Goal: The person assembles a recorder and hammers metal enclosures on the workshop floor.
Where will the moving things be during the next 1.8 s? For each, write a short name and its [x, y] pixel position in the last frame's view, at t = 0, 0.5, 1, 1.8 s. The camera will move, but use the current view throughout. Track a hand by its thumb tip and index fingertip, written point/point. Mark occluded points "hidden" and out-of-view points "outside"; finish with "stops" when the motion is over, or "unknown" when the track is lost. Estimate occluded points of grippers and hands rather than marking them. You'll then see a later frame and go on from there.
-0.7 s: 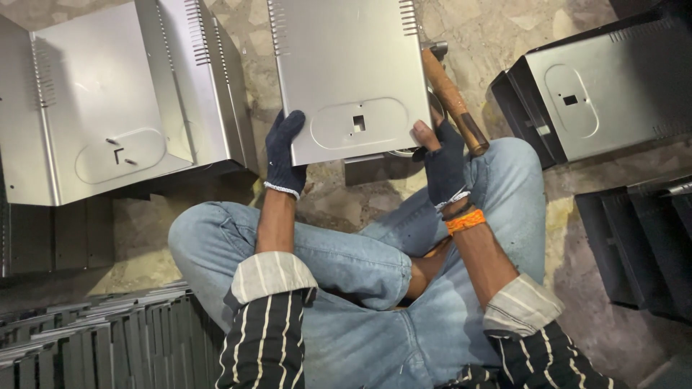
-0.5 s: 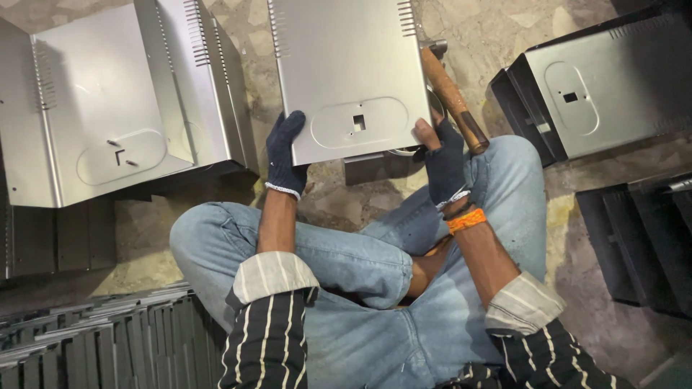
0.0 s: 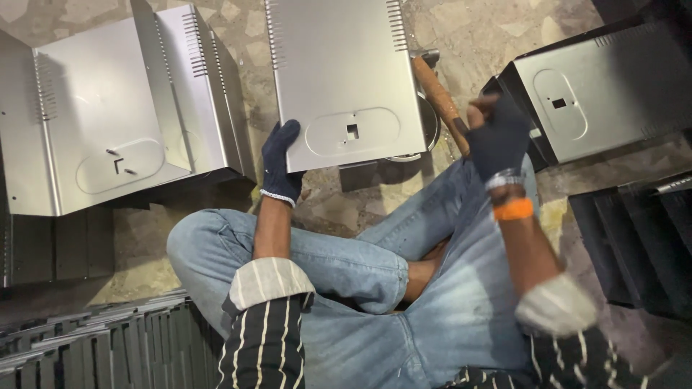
wooden-handled hammer: [443, 104] [448, 87] [433, 175] [407, 208]
right hand: [466, 110]/[473, 108] [439, 94]/[445, 91] [413, 167]/[429, 169] [380, 199]/[399, 196]

